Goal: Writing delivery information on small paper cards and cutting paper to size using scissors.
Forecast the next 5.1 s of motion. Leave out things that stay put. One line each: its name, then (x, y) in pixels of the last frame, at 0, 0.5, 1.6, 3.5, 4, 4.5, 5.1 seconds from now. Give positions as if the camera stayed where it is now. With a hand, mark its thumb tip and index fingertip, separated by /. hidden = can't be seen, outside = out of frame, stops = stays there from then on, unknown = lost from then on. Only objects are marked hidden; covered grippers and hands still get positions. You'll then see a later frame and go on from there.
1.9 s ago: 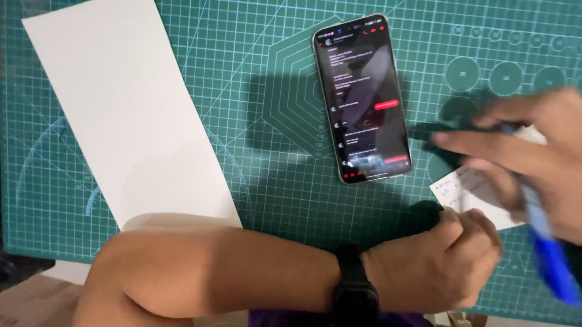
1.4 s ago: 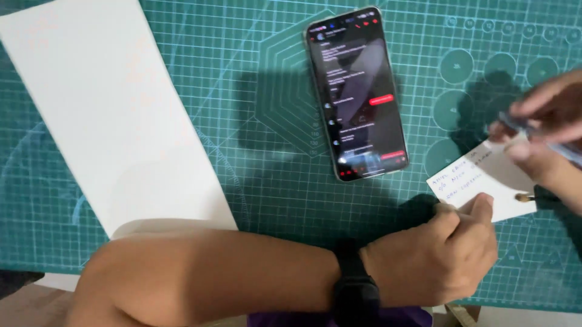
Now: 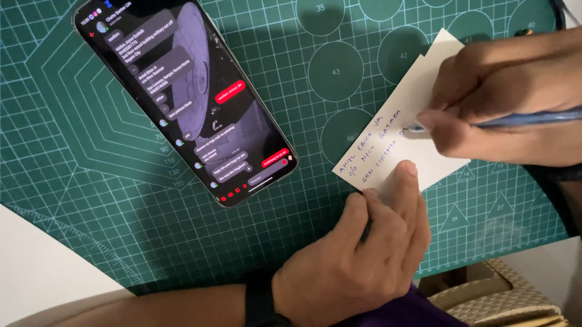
blue ballpoint pen: (527, 119) (523, 122) (463, 96) hidden (516, 140) (514, 145) (504, 145)
small white card with handwritten address: (400, 141) (400, 141) (400, 141) (362, 159) (368, 179) stops
left hand: (400, 180)/(412, 175) (396, 179)/(411, 174) (390, 185)/(393, 183) (398, 195)/(387, 188) (404, 219)/(397, 186) (406, 209)/(400, 196) (400, 201)/(396, 195)
right hand: (417, 121)/(465, 129) (423, 117)/(463, 124) (449, 83)/(444, 65) unknown

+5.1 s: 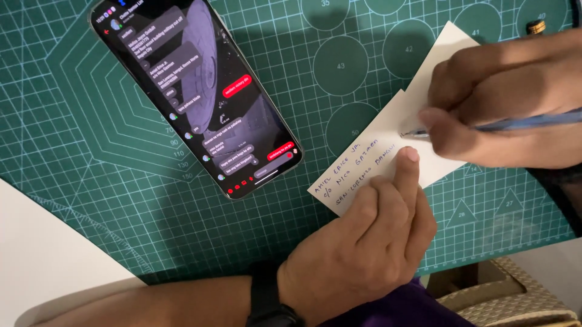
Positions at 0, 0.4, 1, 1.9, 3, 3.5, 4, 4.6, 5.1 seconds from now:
blue ballpoint pen: (520, 124) (524, 125) (525, 116) (493, 112) (535, 161) (478, 172) (478, 171) (484, 169) (490, 164)
left hand: (410, 184)/(406, 178) (411, 186)/(408, 180) (411, 184)/(408, 180) (414, 211)/(405, 200) (438, 241)/(434, 209) (418, 233)/(412, 201) (413, 224)/(397, 195) (426, 227)/(398, 194) (428, 229)/(397, 193)
right hand: (422, 121)/(458, 133) (426, 113)/(464, 122) (432, 104)/(477, 117) (443, 89)/(462, 115) (426, 153)/(460, 157) (400, 173)/(418, 166) (404, 164)/(417, 163) (408, 158)/(428, 160) (412, 147)/(433, 157)

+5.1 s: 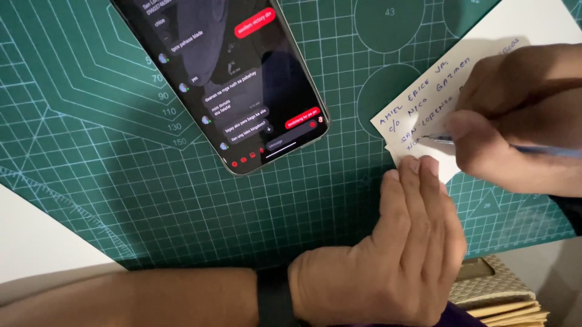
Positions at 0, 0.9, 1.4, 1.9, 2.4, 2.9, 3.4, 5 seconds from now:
blue ballpoint pen: (541, 151) (549, 146) (535, 79) (397, 123) (563, 63) outside outside hidden
left hand: (467, 221)/(432, 177) (463, 221)/(436, 179) (449, 225)/(439, 192) (447, 230)/(445, 190) (444, 227)/(452, 168) (477, 251)/(464, 174) (480, 244)/(461, 173) (434, 212)/(439, 167)
right hand: (448, 125)/(466, 138) (457, 117)/(478, 140) (524, 97)/(514, 65) (320, 43)/(275, 42) (480, 76)/(497, 43) (443, 142)/(536, 153) (448, 133)/(535, 150) unknown

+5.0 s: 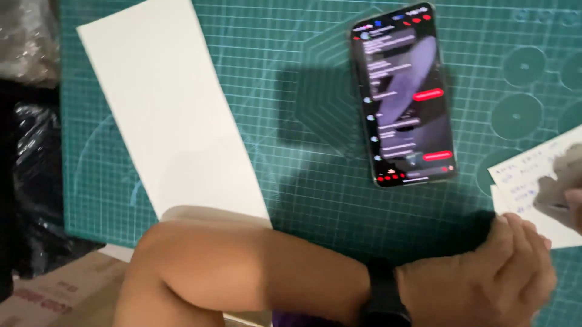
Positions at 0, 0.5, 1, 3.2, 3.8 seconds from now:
left hand: (531, 258)/(539, 229) (527, 261)/(533, 235) (537, 275)/(541, 234) (528, 256)/(537, 233) (579, 267)/(559, 229)

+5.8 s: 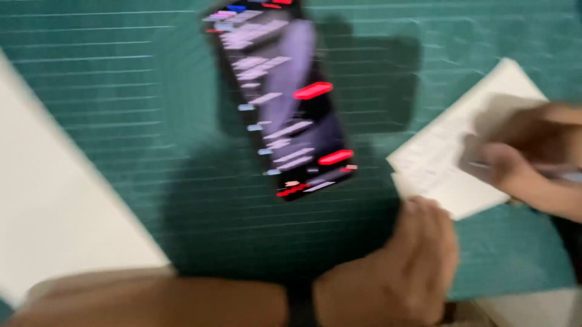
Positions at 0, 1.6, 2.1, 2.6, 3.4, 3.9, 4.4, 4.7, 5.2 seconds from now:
blue ballpoint pen: (550, 171) hidden hidden hidden outside outside (561, 191) (541, 183) (570, 206)
smartphone in clear case: (279, 94) (279, 94) (279, 94) (279, 94) (279, 94) (279, 94) (307, 113) outside (256, 38)
small white card with handwritten address: (468, 136) (468, 136) (468, 136) (468, 136) (468, 136) (468, 136) (468, 136) (468, 136) (467, 160)
left hand: (443, 255)/(446, 214) (433, 222)/(431, 214) (436, 221)/(433, 212) (447, 253)/(449, 216) (467, 237)/(463, 218) (487, 268)/(470, 256) (371, 223)/(358, 124) (281, 108)/outside (463, 254)/(526, 159)

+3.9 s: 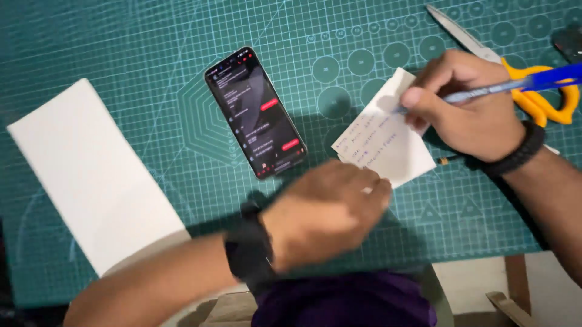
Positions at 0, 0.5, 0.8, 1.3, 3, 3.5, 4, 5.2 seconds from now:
blue ballpoint pen: (496, 88) (440, 138) (437, 139) (452, 149) (521, 112) (460, 152) (499, 158) (431, 174)
smartphone in clear case: (256, 113) (257, 110) (218, 32) (210, 66) (210, 66) (210, 66) (210, 66) hidden
second small white card, mostly blank: hidden (396, 172) (396, 172) (396, 172) (443, 163) (408, 157) (402, 148) (407, 156)
left hand: (381, 195)/(376, 193) (301, 175)/(260, 98) (232, 104)/(179, 34) (378, 196)/(367, 106) (365, 193)/(362, 178) (365, 182)/(358, 172) (355, 186)/(360, 174) (349, 186)/(350, 182)
right hand: (405, 93)/(424, 102) (402, 110)/(385, 95) (399, 130)/(383, 98) (406, 132)/(413, 105) (458, 134)/(457, 130) (416, 134)/(406, 115) (460, 137)/(451, 128) (390, 180)/(400, 173)

